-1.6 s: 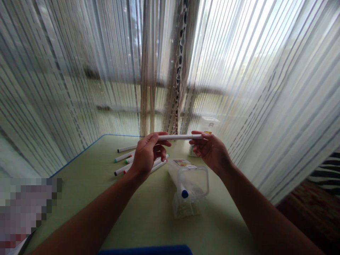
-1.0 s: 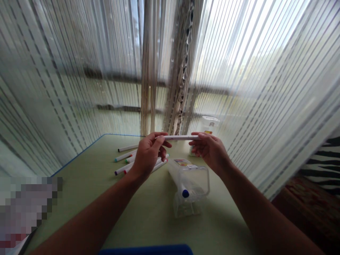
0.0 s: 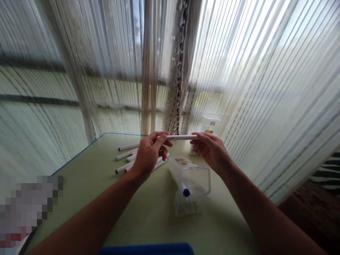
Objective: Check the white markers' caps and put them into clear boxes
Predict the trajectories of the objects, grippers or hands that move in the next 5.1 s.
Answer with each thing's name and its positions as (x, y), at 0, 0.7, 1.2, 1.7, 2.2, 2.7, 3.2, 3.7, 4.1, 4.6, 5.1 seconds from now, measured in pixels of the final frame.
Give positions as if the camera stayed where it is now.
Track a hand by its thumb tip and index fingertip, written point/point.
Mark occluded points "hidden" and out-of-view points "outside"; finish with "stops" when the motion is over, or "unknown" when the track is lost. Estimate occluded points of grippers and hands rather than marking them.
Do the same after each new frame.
left hand: (168, 136)/(169, 137) (162, 134)/(169, 135) (165, 135)/(169, 135) (174, 139)/(169, 139) (173, 138)/(172, 137) (166, 136)/(169, 135) (161, 135)/(168, 134) (163, 134)/(169, 136) (168, 135)/(170, 138) (175, 141)/(170, 142) (173, 138)/(169, 141)
right hand: (197, 134)/(193, 135) (202, 135)/(194, 133) (202, 134)/(195, 134) (194, 137)/(192, 136) (195, 136)/(193, 135) (200, 134)/(195, 133) (204, 136)/(195, 133) (204, 136)/(195, 133) (199, 134)/(194, 134) (193, 139)/(193, 139) (196, 135)/(194, 138)

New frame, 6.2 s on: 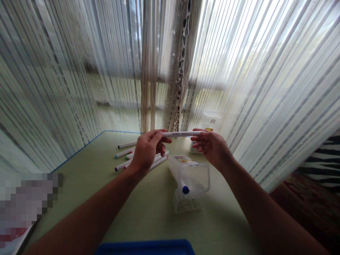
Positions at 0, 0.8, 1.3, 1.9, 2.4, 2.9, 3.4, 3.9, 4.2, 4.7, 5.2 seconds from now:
white marker with pink ends: (181, 134) (181, 139) (180, 135) (180, 134) (179, 135) (179, 135) (181, 138) (182, 143) (183, 141) (185, 141) (184, 145)
left hand: (164, 132)/(168, 132) (176, 140)/(168, 140) (168, 133)/(168, 135) (161, 131)/(167, 133) (166, 134)/(166, 133) (168, 134)/(166, 133) (173, 139)/(168, 140) (181, 146)/(176, 147) (175, 145)/(177, 143) (177, 148)/(179, 146) (178, 152)/(181, 150)
right hand: (200, 134)/(194, 131) (191, 136)/(193, 139) (196, 131)/(193, 133) (199, 130)/(192, 131) (196, 132)/(192, 133) (191, 138)/(190, 136) (194, 135)/(194, 137) (188, 142)/(191, 142) (194, 135)/(192, 138) (192, 139)/(192, 135) (191, 148)/(188, 138)

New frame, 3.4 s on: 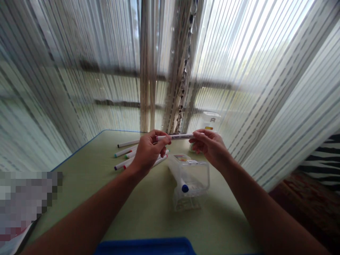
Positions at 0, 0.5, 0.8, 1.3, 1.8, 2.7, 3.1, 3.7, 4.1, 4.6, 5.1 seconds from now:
white marker with pink ends: (181, 137) (182, 142) (183, 140) (185, 139) (184, 143) (183, 139) (181, 135) (189, 147) (190, 139) (188, 132) (190, 130)
left hand: (173, 138)/(168, 139) (181, 144)/(176, 145) (174, 143)/(176, 142) (176, 146)/(179, 144) (178, 151)/(181, 148) (179, 147)/(175, 144) (176, 139)/(173, 134) (195, 159)/(197, 150) (182, 150)/(187, 142) (172, 140)/(174, 134) (170, 139)/(172, 131)
right hand: (194, 133)/(194, 136) (188, 141)/(191, 141) (193, 134)/(192, 136) (192, 137)/(192, 133) (190, 147)/(188, 136) (194, 135)/(192, 132) (195, 135)/(193, 133) (191, 144)/(185, 137) (201, 131)/(201, 126) (202, 128)/(199, 125) (205, 127)/(202, 123)

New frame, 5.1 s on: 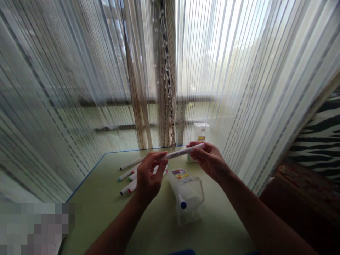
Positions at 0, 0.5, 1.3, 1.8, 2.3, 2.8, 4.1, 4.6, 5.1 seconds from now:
white marker with pink ends: (182, 152) (202, 169) (228, 193) (235, 206) (205, 206) (190, 203) (186, 197) stops
left hand: (166, 161)/(167, 154) (174, 172)/(179, 165) (195, 196)/(196, 181) (195, 195)/(198, 186) (179, 173)/(186, 173) (191, 214)/(183, 177) (190, 205)/(186, 180) (183, 195)/(185, 180) (174, 185)/(176, 172)
right hand: (193, 149)/(191, 144) (213, 176)/(210, 163) (243, 198)/(240, 192) (251, 225)/(246, 210) (214, 219)/(209, 209) (190, 217)/(188, 205) (192, 218)/(183, 191) (193, 220)/(182, 193) (205, 223)/(190, 194)

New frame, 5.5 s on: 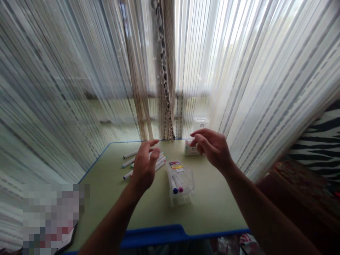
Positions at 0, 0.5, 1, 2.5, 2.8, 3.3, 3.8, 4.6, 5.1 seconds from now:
white marker with green ends: (154, 165) (154, 165) (156, 164) (167, 154) (166, 151) (166, 151) (167, 154) (167, 154) (166, 151)
left hand: (158, 147)/(159, 142) (159, 165)/(159, 165) (158, 167)/(157, 167) (162, 158)/(164, 154) (152, 151)/(158, 150) (151, 151)/(157, 150) (162, 157)/(160, 154) (160, 156)/(160, 154) (151, 150)/(156, 150)
right hand: (196, 135)/(191, 138) (183, 142)/(181, 150) (180, 149)/(180, 155) (177, 151)/(176, 149) (181, 146)/(176, 147) (182, 143)/(176, 146) (175, 152)/(176, 150) (177, 150)/(176, 149) (182, 145)/(176, 145)

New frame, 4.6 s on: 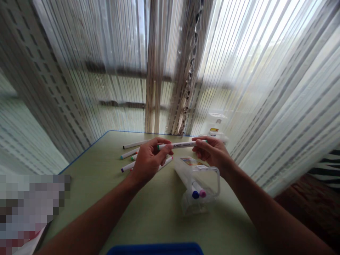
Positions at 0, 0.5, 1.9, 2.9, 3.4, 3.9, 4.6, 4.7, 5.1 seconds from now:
left hand: (174, 146)/(172, 145) (162, 137)/(168, 139) (171, 142)/(171, 141) (166, 140)/(169, 140) (177, 149)/(170, 148) (172, 144)/(171, 143) (164, 139)/(169, 139) (164, 139)/(168, 139) (166, 140)/(169, 141)
right hand: (196, 142)/(192, 141) (201, 137)/(192, 137) (198, 139)/(193, 139) (200, 136)/(193, 137) (192, 145)/(192, 144) (197, 140)/(193, 141) (202, 139)/(194, 138) stops

